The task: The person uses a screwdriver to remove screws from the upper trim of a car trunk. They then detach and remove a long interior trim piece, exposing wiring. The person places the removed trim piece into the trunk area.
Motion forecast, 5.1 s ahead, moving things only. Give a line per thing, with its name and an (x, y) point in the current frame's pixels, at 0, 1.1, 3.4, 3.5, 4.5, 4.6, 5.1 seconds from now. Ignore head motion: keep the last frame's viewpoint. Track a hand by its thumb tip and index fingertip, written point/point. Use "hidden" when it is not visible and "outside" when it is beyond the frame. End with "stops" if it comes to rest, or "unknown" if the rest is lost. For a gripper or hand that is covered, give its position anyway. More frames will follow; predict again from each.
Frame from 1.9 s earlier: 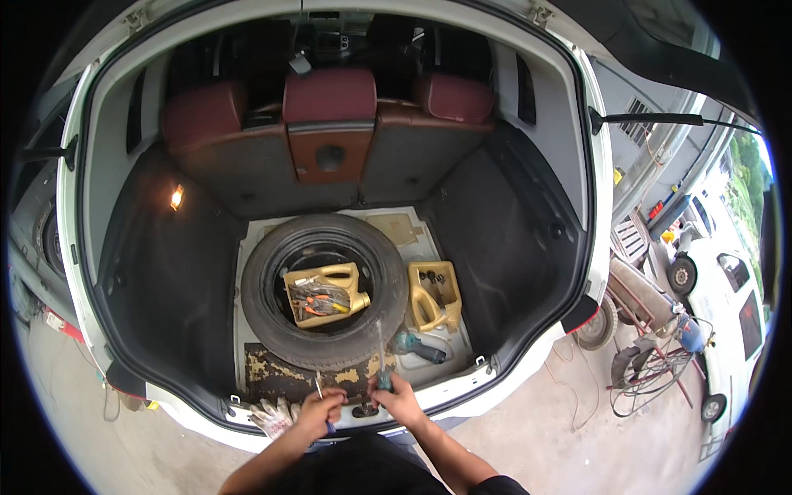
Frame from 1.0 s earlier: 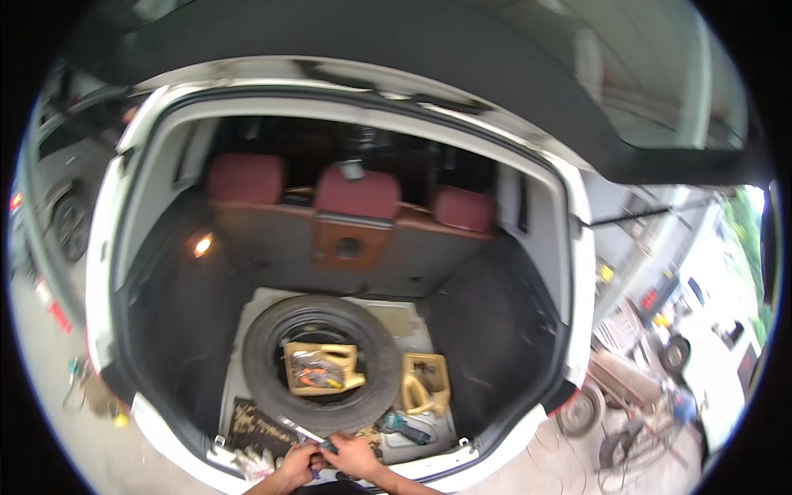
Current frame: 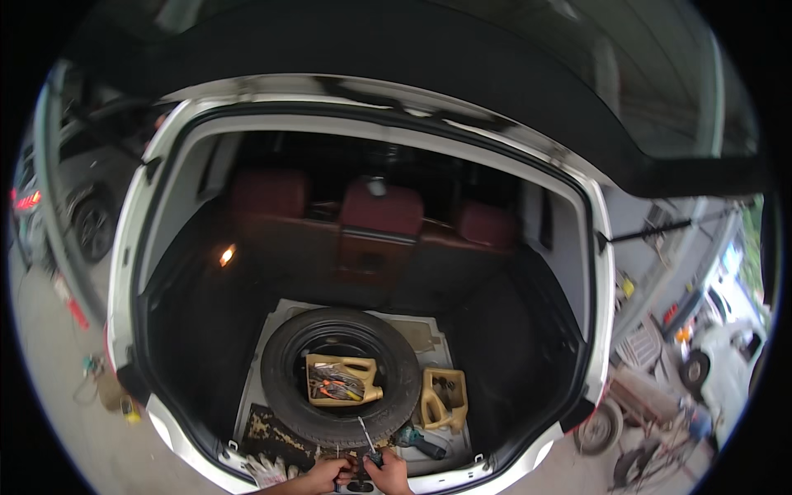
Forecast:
green-handled screwdriver: (372, 450) (326, 443) (342, 326) (348, 322) (400, 203) stops
small blue-handled screwdriver: hidden (281, 429) (317, 295) (324, 287) (385, 196) (384, 193) (384, 190)
left hand: (351, 467)/(355, 465) (282, 404)/(289, 403) (339, 266)/(342, 258) (348, 263)/(351, 254) (403, 194)/(401, 198) stops
right hand: (361, 459)/(375, 458) (335, 461)/(335, 444) (363, 346)/(357, 344) (365, 341)/(358, 338) (404, 220)/(394, 220) stops

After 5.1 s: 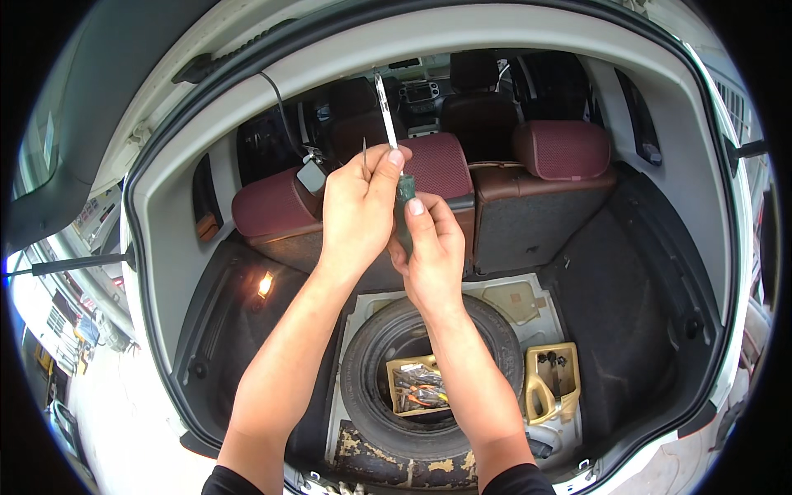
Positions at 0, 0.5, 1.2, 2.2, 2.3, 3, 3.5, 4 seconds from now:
green-handled screwdriver: (401, 171) (400, 171) (401, 170) (416, 164) (431, 198) (399, 454) (395, 487) (375, 493)
small blue-handled screwdriver: (365, 166) (363, 160) (363, 147) (374, 144) (368, 227) (363, 483) (322, 477) (305, 487)
left hand: (395, 153)/(403, 158) (398, 149)/(398, 158) (400, 142)/(399, 159) (402, 150)/(405, 159) (392, 236)/(402, 234) (373, 471)/(373, 470) (327, 463)/(335, 458) (301, 467)/(310, 463)
right hand: (414, 201)/(400, 205) (415, 232)/(417, 220) (445, 229)/(397, 230) (463, 226)/(415, 235) (468, 251)/(424, 260) (439, 471)/(428, 484) outside outside

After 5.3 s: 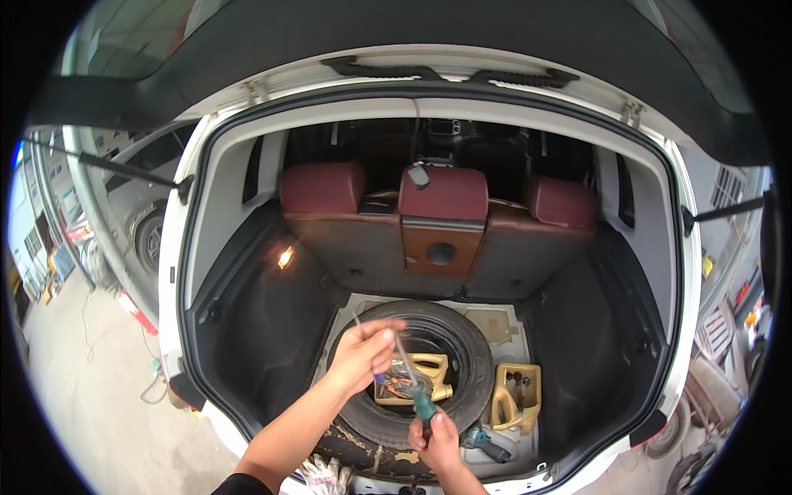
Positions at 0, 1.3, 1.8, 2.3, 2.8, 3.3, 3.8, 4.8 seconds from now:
green-handled screwdriver: (416, 386) (453, 187) (452, 186) stops
small blue-handled screwdriver: (369, 349) (428, 200) (428, 200) (428, 200) (426, 200) (414, 186) hidden hidden
left hand: (389, 330)/(400, 328) (453, 204)/(442, 183) unknown
right hand: (442, 413)/(419, 411) (458, 231)/(434, 232) (459, 232)/(436, 232) (460, 232)/(436, 233) (461, 228)/(434, 235) (452, 234)/(429, 233) (455, 233)/(431, 231) (460, 233)/(430, 236)

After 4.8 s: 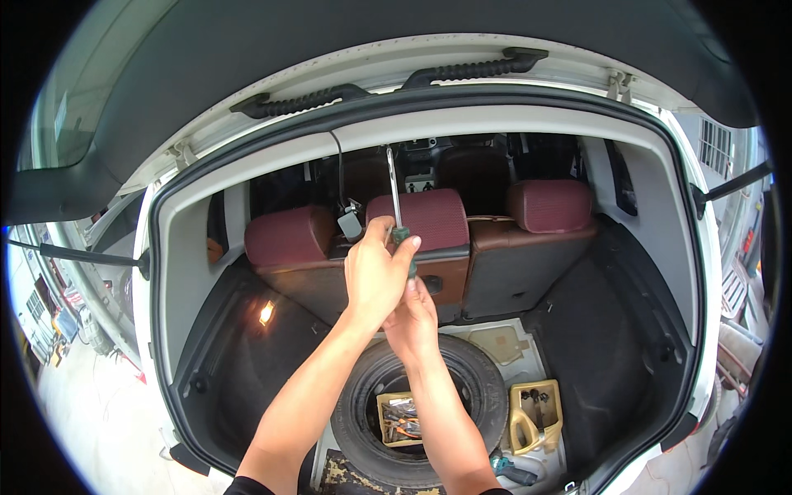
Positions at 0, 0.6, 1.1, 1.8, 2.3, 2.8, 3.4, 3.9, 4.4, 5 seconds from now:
green-handled screwdriver: (398, 225) (472, 474) hidden hidden (522, 482) (514, 462) stops
small blue-handled screwdriver: hidden (357, 489) outside hidden hidden hidden hidden hidden outside outside
flat metal pry tool: hidden hidden hidden hidden hidden hidden (533, 404) (550, 433) (677, 287) (673, 182)
left hand: (410, 238)/(395, 229) (369, 488)/(365, 480) outside outside outside unknown
right hand: (431, 277)/(396, 287) (466, 486)/(455, 493) outside outside (535, 465)/(531, 466) (532, 443)/(536, 441) (532, 418)/(534, 420) (550, 454)/(548, 454) (684, 321)/(689, 314) (687, 201)/(687, 201)

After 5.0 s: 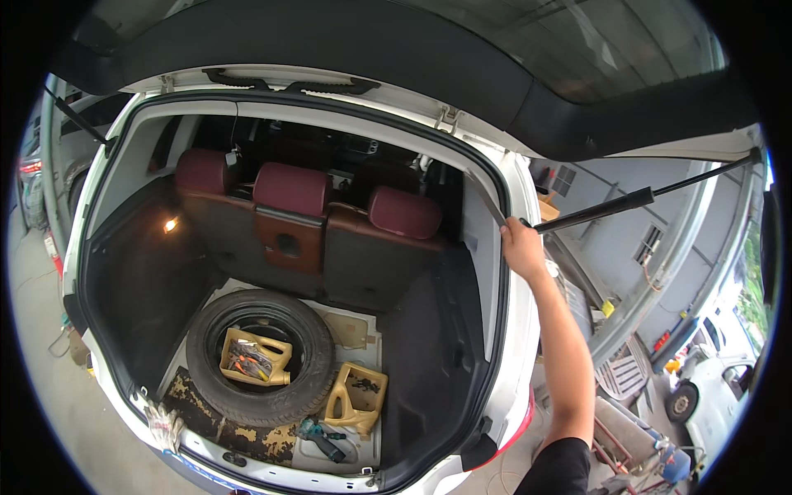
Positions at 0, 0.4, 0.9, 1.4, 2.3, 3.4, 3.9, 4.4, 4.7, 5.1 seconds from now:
small blue-handled screwdriver: (249, 468) (274, 478) (303, 308) (321, 266) (362, 178) (448, 158) (435, 157) (399, 153) stops
flat metal pry tool: (493, 208) (500, 202) (502, 201) (494, 206) (465, 171) (502, 181) (489, 170) (482, 170) (478, 176) (474, 176)
left hand: (248, 494)/outside (284, 474)/(284, 480) (314, 305)/(319, 301) (271, 471)/(271, 471) (364, 187)/(369, 182) (427, 160)/(436, 149) (411, 158)/(428, 140) (379, 151)/(400, 130) (381, 152)/(399, 130) (380, 156)/(393, 132)
right hand: (504, 227)/(508, 229) (512, 216)/(517, 217) (513, 213)/(517, 222) (501, 216)/(505, 222) (482, 178)/(479, 178) (483, 172)/(483, 173) (465, 160)/(468, 163) (464, 164)/(465, 167) (458, 167)/(458, 171) (458, 169)/(457, 173)

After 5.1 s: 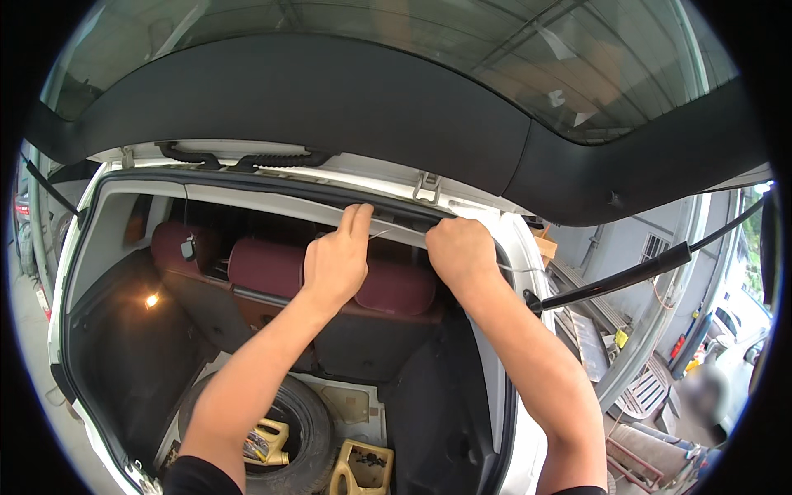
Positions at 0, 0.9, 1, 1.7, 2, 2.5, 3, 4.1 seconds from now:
small blue-handled screwdriver: (374, 235) (394, 237) (370, 235) (377, 239) stops
flat metal pry tool: (468, 250) (488, 385) (500, 326) (493, 284) (492, 282) (469, 247) (456, 230) (451, 235)
left hand: (349, 240)/(361, 209) (375, 243)/(387, 220) (362, 240)/(373, 218) (367, 243)/(379, 220) (371, 240)/(381, 220) (365, 243)/(380, 223) stops
right hand: (446, 244)/(446, 249) (491, 381)/(501, 373) (489, 362)/(500, 355) (515, 306)/(527, 311) (515, 310)/(530, 310) (467, 270)/(482, 287) (474, 267)/(476, 270) (485, 271)/(482, 272)

